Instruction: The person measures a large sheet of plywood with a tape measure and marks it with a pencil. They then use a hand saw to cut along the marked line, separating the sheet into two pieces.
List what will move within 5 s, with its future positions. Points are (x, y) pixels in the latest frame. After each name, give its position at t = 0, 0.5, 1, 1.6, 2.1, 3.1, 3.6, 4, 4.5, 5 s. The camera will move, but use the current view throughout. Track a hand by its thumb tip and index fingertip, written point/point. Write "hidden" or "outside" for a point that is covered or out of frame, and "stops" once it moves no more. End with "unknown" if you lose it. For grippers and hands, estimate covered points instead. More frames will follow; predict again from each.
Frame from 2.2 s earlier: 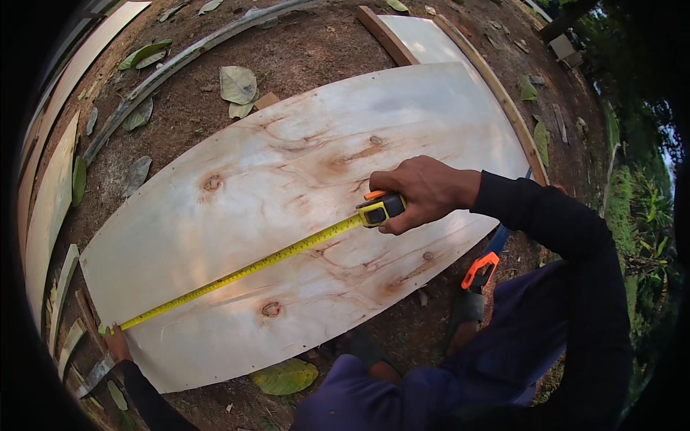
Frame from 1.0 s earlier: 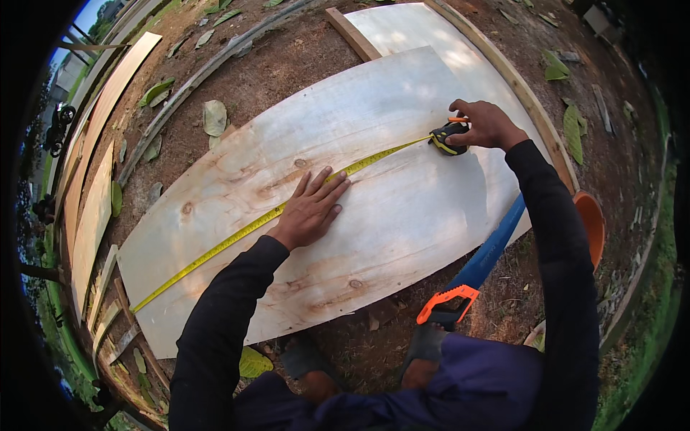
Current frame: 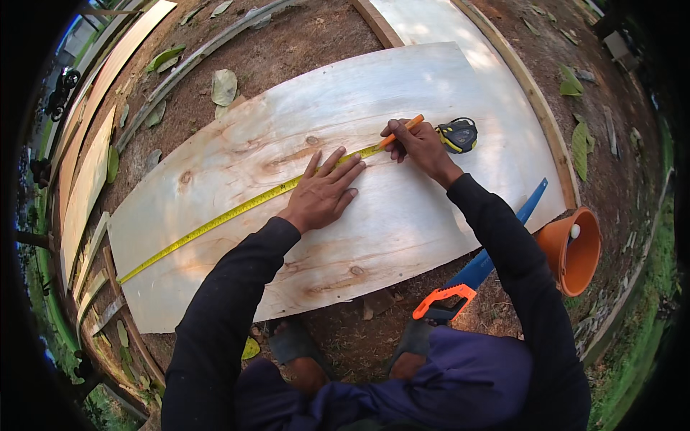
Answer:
yellow and black tape measure: (458, 135) (458, 135) (458, 135) (458, 135) (458, 135) (447, 136) (390, 180) (277, 266) (460, 230) (512, 293)
orange pencil: (401, 131) (399, 144) (399, 144) (398, 144) (398, 143) (442, 124) (404, 162) (301, 235) (450, 222) (514, 297)
right hand: (389, 125)/(385, 142) (381, 153)/(383, 151) (381, 153)/(383, 151) (383, 154)/(384, 153) (382, 154)/(382, 153) (425, 136)/(430, 117) (391, 195)/(394, 160) (289, 272)/(303, 233) (422, 230)/(443, 208) (498, 283)/(519, 283)

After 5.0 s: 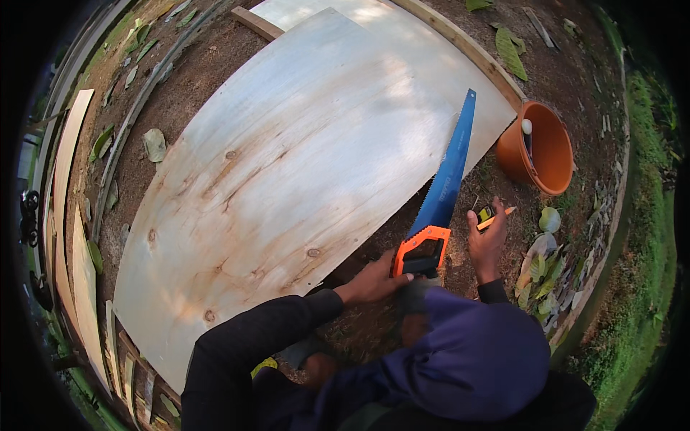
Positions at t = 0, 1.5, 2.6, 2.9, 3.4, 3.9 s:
yellow and black tape measure: (486, 215) (511, 230) stops
orange pencil: (495, 219) (397, 260) (388, 248) stops
blue hand saw with orange handle: (442, 199) (336, 224) (339, 215) stops
left hand: (407, 274)/(396, 260) (328, 230)/(286, 180) unknown
right hand: (471, 212)/(494, 203) (378, 264)/(383, 255) (369, 249)/(375, 245) stops

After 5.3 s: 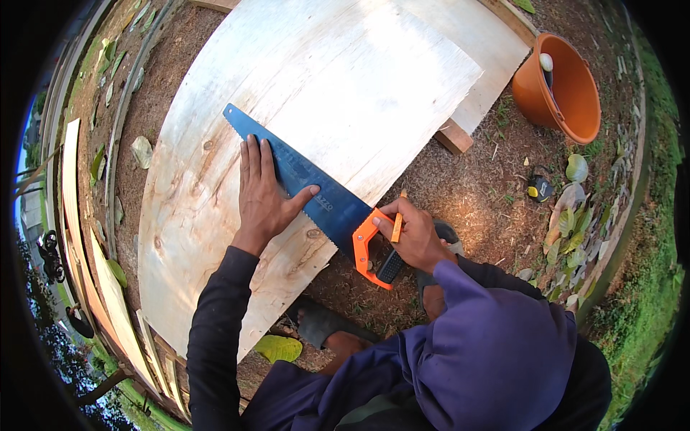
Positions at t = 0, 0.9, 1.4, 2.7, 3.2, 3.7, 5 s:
orange pencil: (399, 218) (399, 218) (399, 218) (398, 218) (400, 217) (388, 173) (322, 151)
right hand: (376, 220)/(383, 215) (376, 220)/(383, 216) (377, 220)/(384, 215) (377, 220)/(383, 215) (378, 217)/(384, 213) (372, 163)/(375, 155) (321, 156)/(319, 149)

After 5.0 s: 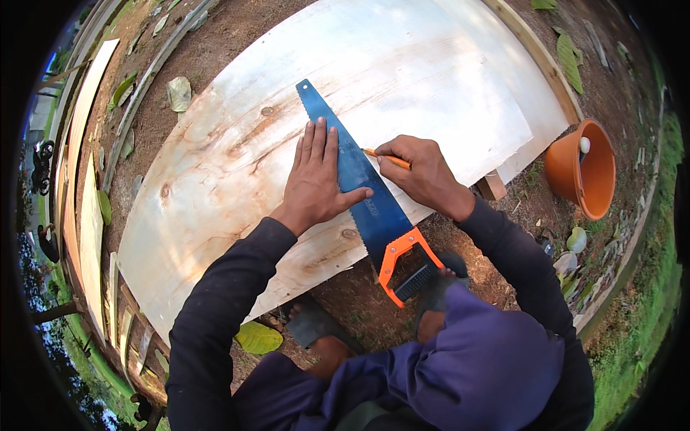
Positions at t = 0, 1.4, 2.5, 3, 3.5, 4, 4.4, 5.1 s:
orange pencil: (387, 158) (330, 89) (319, 68) (324, 72) (329, 82) (339, 98) (348, 106) (364, 117)
right hand: (386, 163)/(383, 156) (323, 94)/(336, 87) (316, 78)/(317, 74) (316, 76)/(329, 78) (324, 90)/(339, 91) (335, 103)/(350, 110) (344, 110)/(356, 115) (357, 127)/(358, 121)

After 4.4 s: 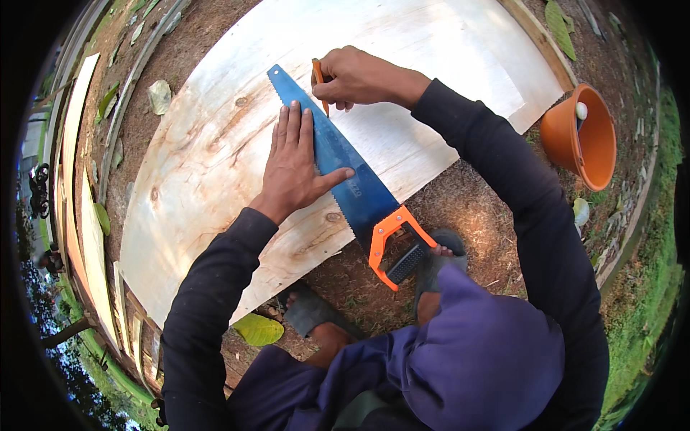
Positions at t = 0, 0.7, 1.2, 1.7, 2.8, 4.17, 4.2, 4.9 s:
orange pencil: (321, 86) (339, 96) (426, 189) (433, 217) (424, 224) (303, 61) (306, 60) (447, 246)
right hand: (317, 91)/(332, 95) (332, 107)/(334, 101) (412, 191)/(408, 182) (422, 217)/(420, 210) (414, 222)/(416, 212) (292, 65)/(296, 60) (295, 61)/(299, 57) (426, 250)/(429, 235)

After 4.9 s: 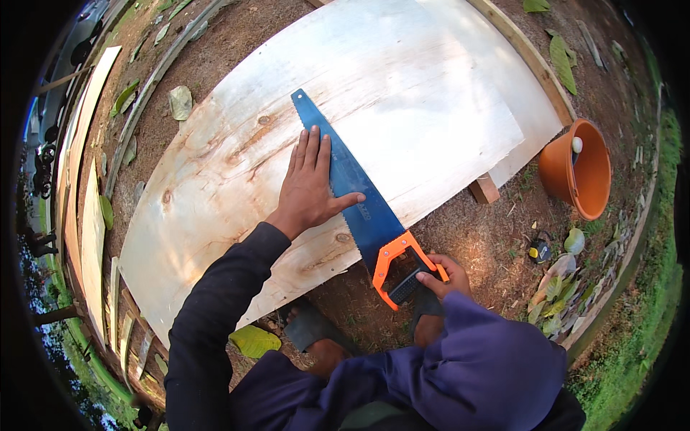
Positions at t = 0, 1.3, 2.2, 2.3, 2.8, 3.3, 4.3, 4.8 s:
orange pencil: (441, 272) (602, 129) (296, 95) (296, 105) (363, 86) (363, 93) (357, 122) (357, 120)
blue hand saw with orange handle: (359, 200) (411, 151) (208, 53) (216, 49) (295, 39) (299, 51) stops
left hand: (360, 195)/(320, 135) (363, 168)/(362, 186) (211, 52)/(230, 43) (214, 43)/(234, 32) (241, 37)/(245, 39) (255, 23)/(260, 32) stops
right hand: (422, 275)/(425, 261) (559, 139)/(576, 95) (267, 87)/(281, 101) (263, 95)/(270, 110) (335, 79)/(343, 87) (341, 100)/(354, 86) (347, 129)/(341, 114) (347, 126)/(341, 113)

